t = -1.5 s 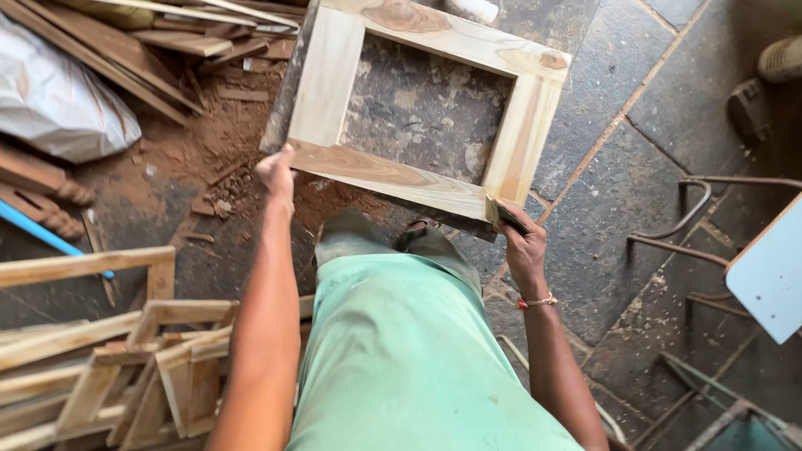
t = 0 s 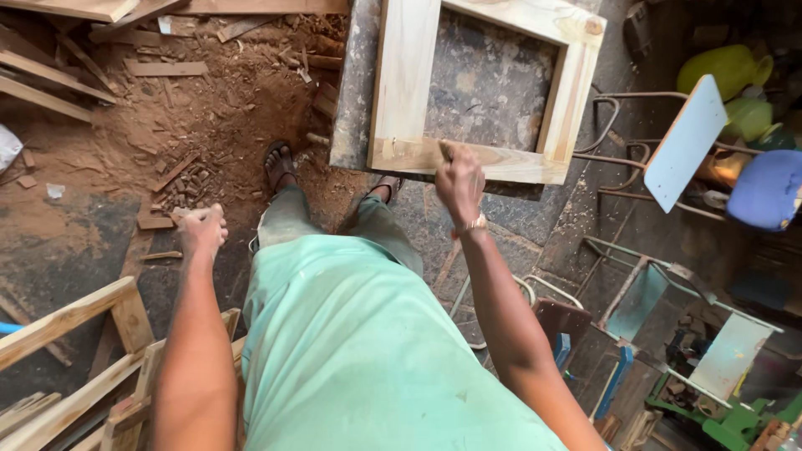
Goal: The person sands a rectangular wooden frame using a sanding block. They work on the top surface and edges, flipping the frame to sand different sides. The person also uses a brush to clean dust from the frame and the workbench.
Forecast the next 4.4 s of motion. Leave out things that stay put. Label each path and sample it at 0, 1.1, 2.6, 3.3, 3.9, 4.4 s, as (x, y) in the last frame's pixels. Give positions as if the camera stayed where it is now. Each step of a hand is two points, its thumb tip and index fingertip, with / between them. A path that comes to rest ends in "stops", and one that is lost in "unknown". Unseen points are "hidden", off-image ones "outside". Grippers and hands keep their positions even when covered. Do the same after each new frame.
sandpaper sanding block: (449, 152) (455, 93) (435, 2) (447, 1) (531, 38) (473, 4)
left hand: (220, 197)/(225, 210) (322, 52)/(340, 99) (326, 77)/(339, 111) (318, 75)/(330, 116) (309, 88)/(319, 124) (306, 86)/(313, 122)
right hand: (446, 158)/(440, 147) (459, 103)/(454, 78) (439, 10)/outside (459, 28)/outside (522, 48)/(512, 38) (488, 27)/(476, 4)

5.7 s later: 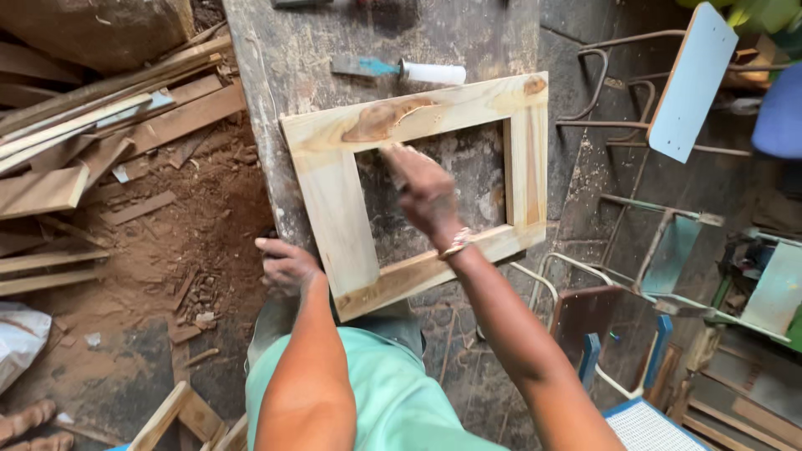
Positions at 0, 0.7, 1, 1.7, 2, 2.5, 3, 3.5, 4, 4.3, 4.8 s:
rectangular wooden frame: (422, 190) (422, 190) (422, 190) (422, 190) (422, 190) (422, 190) (422, 190) (422, 190) (421, 171) (484, 251) (503, 260)
sandpaper sanding block: (393, 158) (460, 125) (536, 125) (445, 166) (491, 255) (514, 301) (522, 303) (554, 261) (585, 250) (616, 255) (599, 271)
left hand: (262, 236)/(283, 255) (256, 239)/(280, 258) (256, 240)/(281, 260) (262, 243)/(282, 261) (256, 241)/(282, 262) (239, 240)/(262, 264) (237, 217)/(263, 235) (446, 259)/(438, 227) (425, 251)/(425, 223) (493, 306)/(474, 256) (562, 303)/(513, 219)
right hand: (425, 165)/(400, 146) (464, 137)/(461, 113) (536, 133)/(545, 109) (455, 182)/(454, 154) (496, 263)/(500, 239) (518, 310)/(524, 290) (526, 313)/(531, 293) (558, 265)/(562, 246) (589, 256)/(600, 236) (618, 261)/(633, 244) (602, 277)/(614, 261)

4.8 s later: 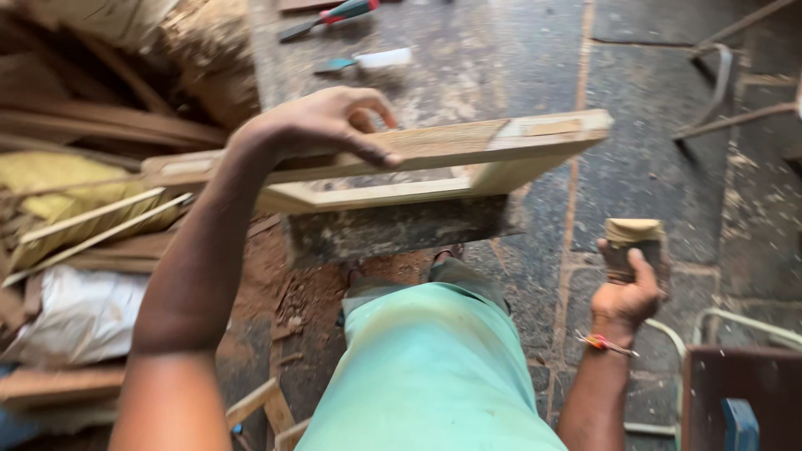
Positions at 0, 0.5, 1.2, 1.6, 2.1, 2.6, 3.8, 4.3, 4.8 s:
rectangular wooden frame: (382, 160) (380, 169) (358, 232) (360, 227) (360, 223) (351, 233) (357, 229) (357, 225) (363, 221)
sandpaper sanding block: (633, 246) (633, 236) (553, 266) (588, 246) (606, 264) (573, 240) (567, 259) (611, 250) (671, 251)
left hand: (392, 168)/(389, 123) (387, 184)/(373, 145) (397, 266)/(387, 220) (397, 268)/(389, 222) (400, 263)/(388, 220) (402, 265)/(391, 217) (392, 263)/(388, 221) (390, 262)/(389, 216) (399, 227)/(385, 195)
right hand: (636, 252)/(657, 232) (642, 242)/(659, 220) (558, 283)/(533, 249) (592, 289)/(564, 252) (611, 283)/(584, 254) (581, 277)/(541, 265) (552, 277)/(532, 265) (590, 275)/(555, 267) (669, 270)/(619, 254)

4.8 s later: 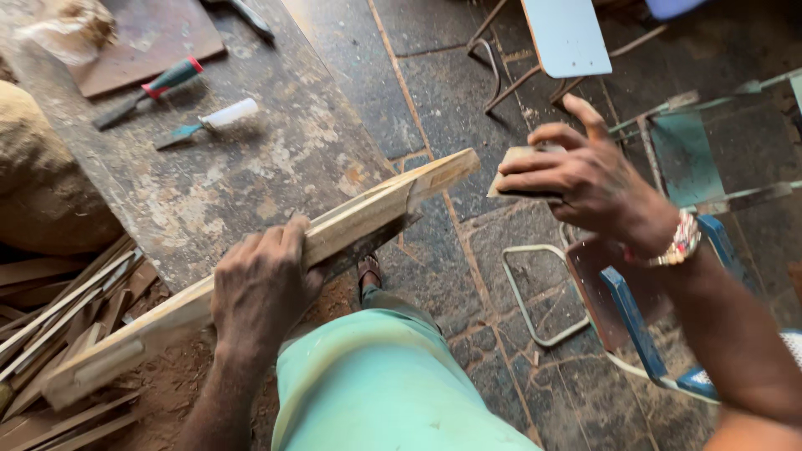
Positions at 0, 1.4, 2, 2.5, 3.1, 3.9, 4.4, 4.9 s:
rectangular wooden frame: (282, 263) (281, 213) (212, 232) (206, 231) (202, 237) (208, 244) (215, 246) (219, 248)
sandpaper sanding block: (524, 173) (365, 274) (142, 306) (192, 270) (91, 348) (147, 337) (151, 322) (74, 371)
left hand: (321, 251)/(294, 228) (104, 312)/(75, 280) (126, 328)/(90, 300) (139, 324)/(99, 295) (138, 327)/(99, 301) (139, 337)/(101, 308) stops
right hand: (529, 187)/(496, 190) (377, 280)/(364, 268) (154, 332)/(108, 309) (191, 280)/(181, 252) (104, 355)/(58, 333) (162, 347)/(108, 336) (164, 317)/(141, 305) (108, 391)/(77, 347)

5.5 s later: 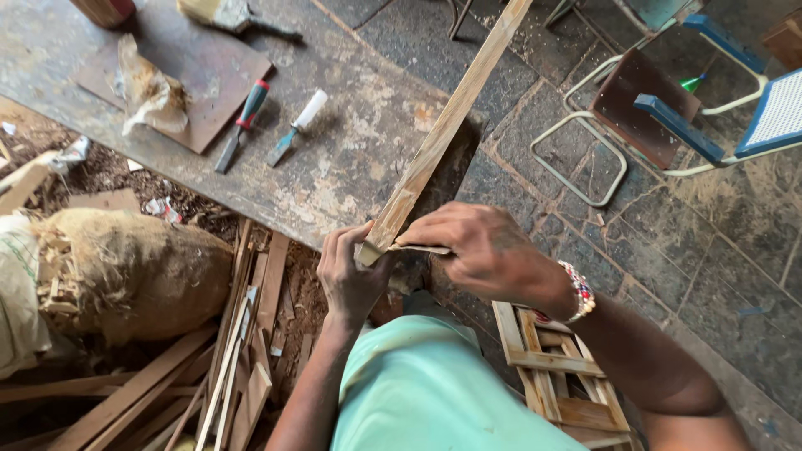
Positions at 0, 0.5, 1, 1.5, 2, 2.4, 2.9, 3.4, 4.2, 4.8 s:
rectangular wooden frame: (447, 125) (416, 124) (369, 167) (362, 199) (364, 190) (378, 189) (418, 166) (413, 172) (431, 197) (431, 195)
sandpaper sanding block: (420, 247) (482, 214) (482, 176) (484, 180) (517, 159) (537, 145) (554, 123) (578, 73) (530, 45) (544, 36)
left hand: (394, 243)/(366, 225) (353, 223)/(329, 222) (319, 266)/(302, 270) (295, 270)/(280, 293) (442, 206)/(407, 193) (443, 201)/(410, 195) (453, 190)/(415, 180) (426, 189)/(399, 166) (441, 196)/(431, 183) (442, 194)/(433, 187)
right hand: (457, 249)/(414, 240) (492, 223)/(466, 210) (488, 181)/(467, 178) (494, 184)/(470, 180) (522, 165)/(507, 153) (543, 152)/(531, 138) (561, 130)/(557, 113) (581, 81)/(579, 66) (537, 53)/(519, 56) (550, 31)/(526, 36)

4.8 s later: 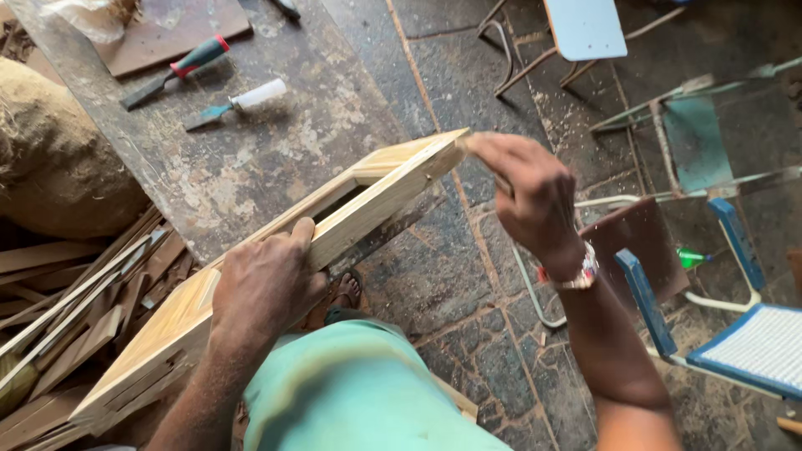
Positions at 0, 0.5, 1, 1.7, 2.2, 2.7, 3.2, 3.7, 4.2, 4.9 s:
rectangular wooden frame: (286, 261) (287, 262) (289, 263) (289, 267) (290, 268) (288, 267) (256, 237) (257, 213) (177, 245) (176, 257)
sandpaper sanding block: (482, 160) (462, 184) (480, 187) (467, 189) (498, 168) (465, 210) (434, 232) (255, 301) (120, 332) (80, 412)
left hand: (300, 265)/(295, 252) (310, 273)/(300, 255) (307, 270)/(301, 254) (304, 272)/(300, 260) (306, 269)/(305, 263) (307, 269)/(303, 256) (167, 327)/(110, 269) (119, 339)/(79, 313) (111, 357)/(65, 328) (136, 366)/(89, 336)
right hand: (491, 159)/(464, 150) (463, 184)/(445, 178) (487, 176)/(465, 167) (470, 188)/(451, 179) (509, 162)/(477, 158) (487, 209)/(450, 198) (441, 240)/(421, 220) (290, 320)/(261, 300) (134, 372)/(94, 346) (100, 407)/(69, 376)

